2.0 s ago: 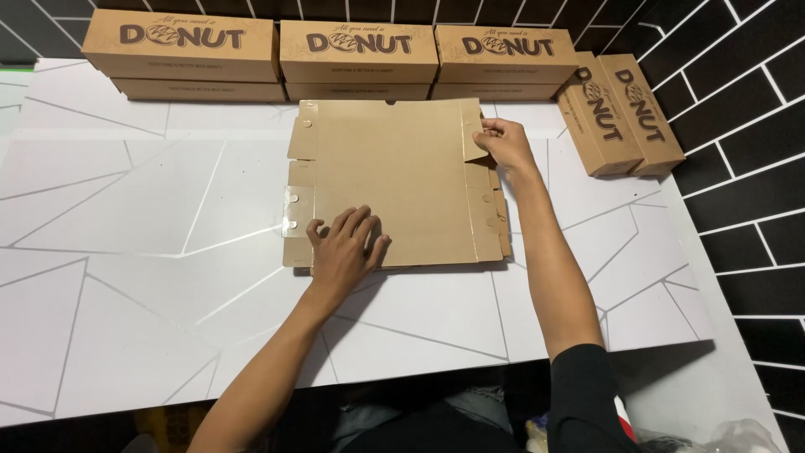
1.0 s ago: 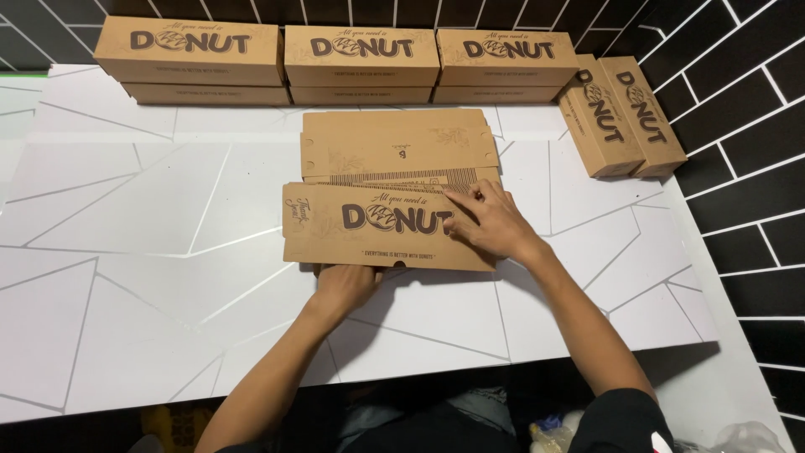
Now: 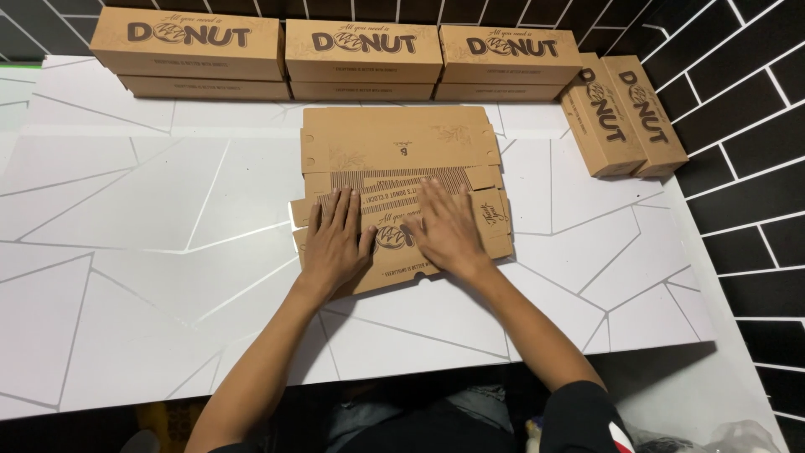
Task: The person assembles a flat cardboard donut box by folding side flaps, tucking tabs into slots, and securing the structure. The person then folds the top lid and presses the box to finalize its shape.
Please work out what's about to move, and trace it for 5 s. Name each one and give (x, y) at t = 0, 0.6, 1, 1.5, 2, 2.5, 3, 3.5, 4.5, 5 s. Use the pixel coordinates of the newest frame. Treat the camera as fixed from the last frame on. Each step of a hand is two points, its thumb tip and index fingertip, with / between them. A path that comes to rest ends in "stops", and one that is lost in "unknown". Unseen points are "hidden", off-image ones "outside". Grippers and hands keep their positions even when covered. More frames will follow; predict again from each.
left hand: (374, 226)/(356, 194) (371, 228)/(330, 188) (380, 228)/(347, 185) (379, 225)/(343, 180) (362, 213)/(346, 181) (367, 216)/(333, 179) (363, 216)/(340, 180) stops
right hand: (403, 218)/(414, 192) (433, 187)/(445, 171) (356, 211)/(371, 188) (470, 173)/(483, 164) (361, 219)/(367, 193) (455, 178)/(466, 164) (354, 208)/(361, 184) (471, 176)/(479, 165) (451, 177)/(458, 162) (393, 206)/(397, 187)

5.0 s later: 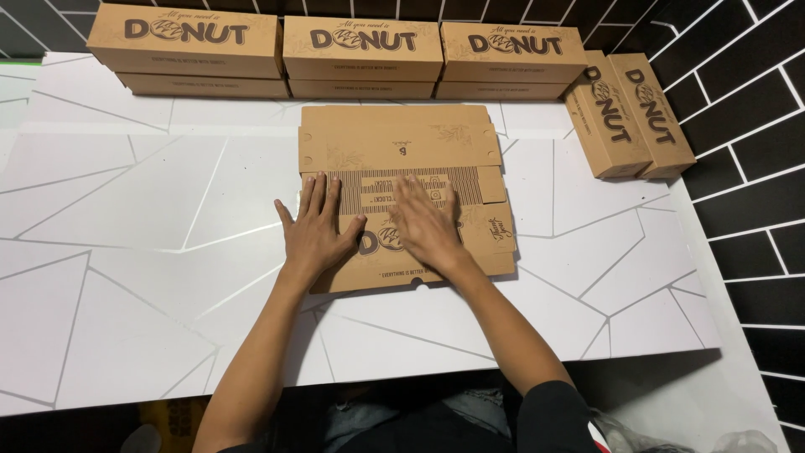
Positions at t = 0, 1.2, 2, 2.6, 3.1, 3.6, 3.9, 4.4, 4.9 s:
right hand: (387, 207)/(393, 187) (454, 178)/(468, 165) (450, 178)/(470, 164) (446, 178)/(466, 165) (359, 218)/(376, 187) (400, 195)/(422, 173) (359, 215)/(371, 188) (429, 185)/(451, 171) (402, 202)/(418, 180)

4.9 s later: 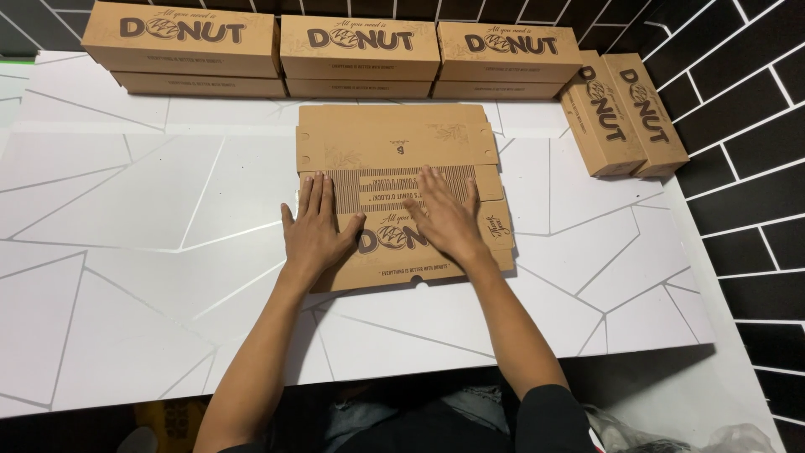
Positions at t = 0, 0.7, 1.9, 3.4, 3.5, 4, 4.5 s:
right hand: (402, 200)/(417, 179) (362, 224)/(375, 196) (415, 187)/(436, 170) (439, 177)/(458, 164) (401, 193)/(421, 171) (436, 179)/(452, 166) (364, 220)/(381, 190)

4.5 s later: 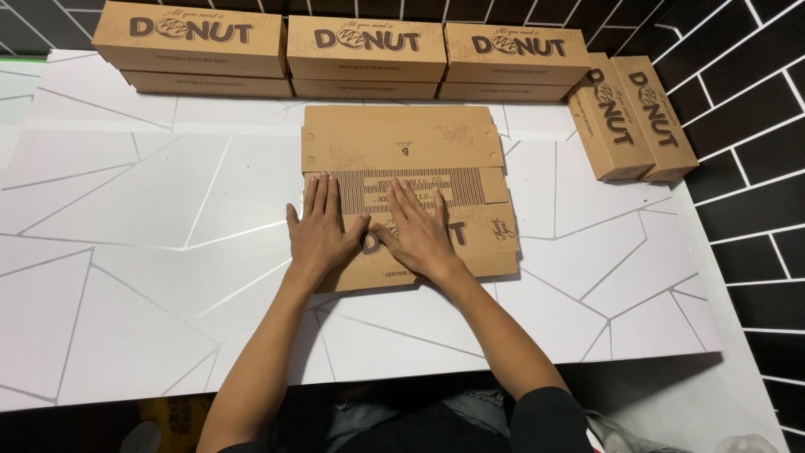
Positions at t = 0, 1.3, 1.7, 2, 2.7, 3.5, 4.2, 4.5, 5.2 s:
right hand: (367, 221)/(386, 191) (422, 184)/(449, 168) (376, 202)/(391, 179) (459, 173)/(483, 163) (448, 177)/(469, 164) (448, 175)/(468, 162) (418, 187)/(434, 171) (429, 181)/(451, 166) (448, 175)/(474, 163)

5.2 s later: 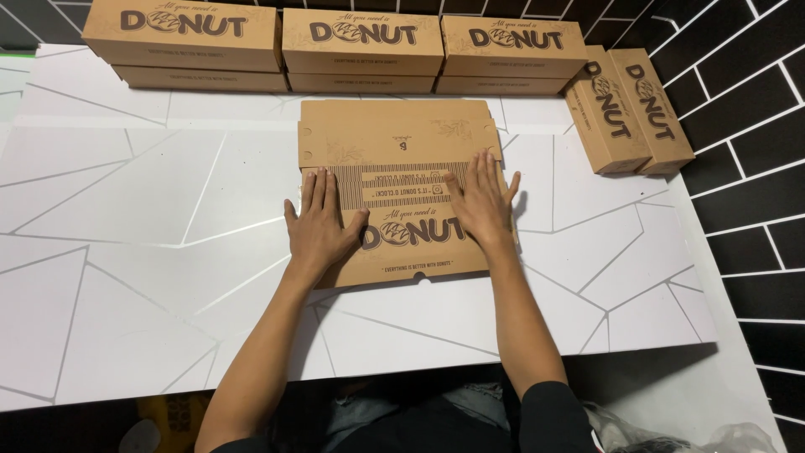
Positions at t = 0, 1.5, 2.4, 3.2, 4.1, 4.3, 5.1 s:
flat cardboard donut box: (406, 232) (405, 232) (402, 214) (396, 170) (402, 165) stops
left hand: (366, 209)/(331, 175) (364, 209)/(331, 174) (289, 171)/(311, 163) (320, 188)/(298, 158) (320, 196)/(295, 201) (311, 194)/(293, 203) (307, 194)/(298, 199)
right hand: (446, 169)/(472, 156) (429, 174)/(443, 158) (469, 229)/(475, 212) (449, 161)/(462, 146) (495, 203)/(512, 196) (492, 194)/(510, 192) (486, 196)/(506, 183)

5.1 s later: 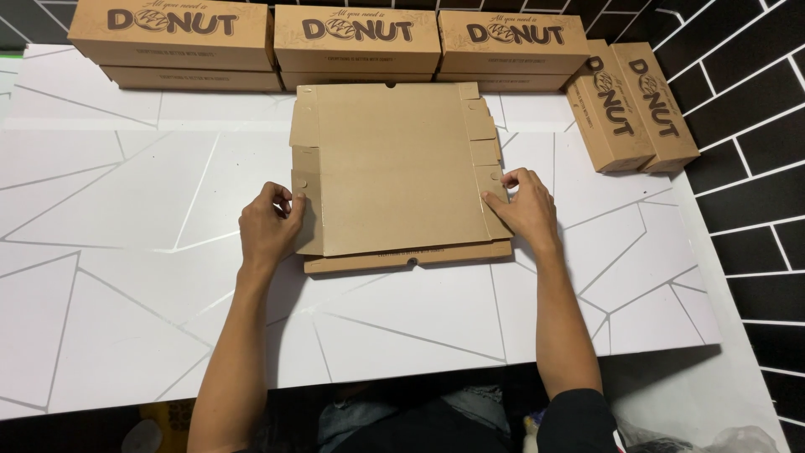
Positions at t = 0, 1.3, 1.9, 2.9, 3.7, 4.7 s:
left hand: (299, 197)/(290, 201) (297, 200)/(291, 198) (293, 210)/(280, 203) (338, 232)/(332, 221) (334, 269)/(327, 206) (333, 219)/(318, 186)
right hand: (484, 196)/(504, 183) (496, 186)/(513, 167) (510, 215)/(522, 184) (469, 224)/(482, 213) (481, 220)/(487, 210) (480, 217)/(492, 183)

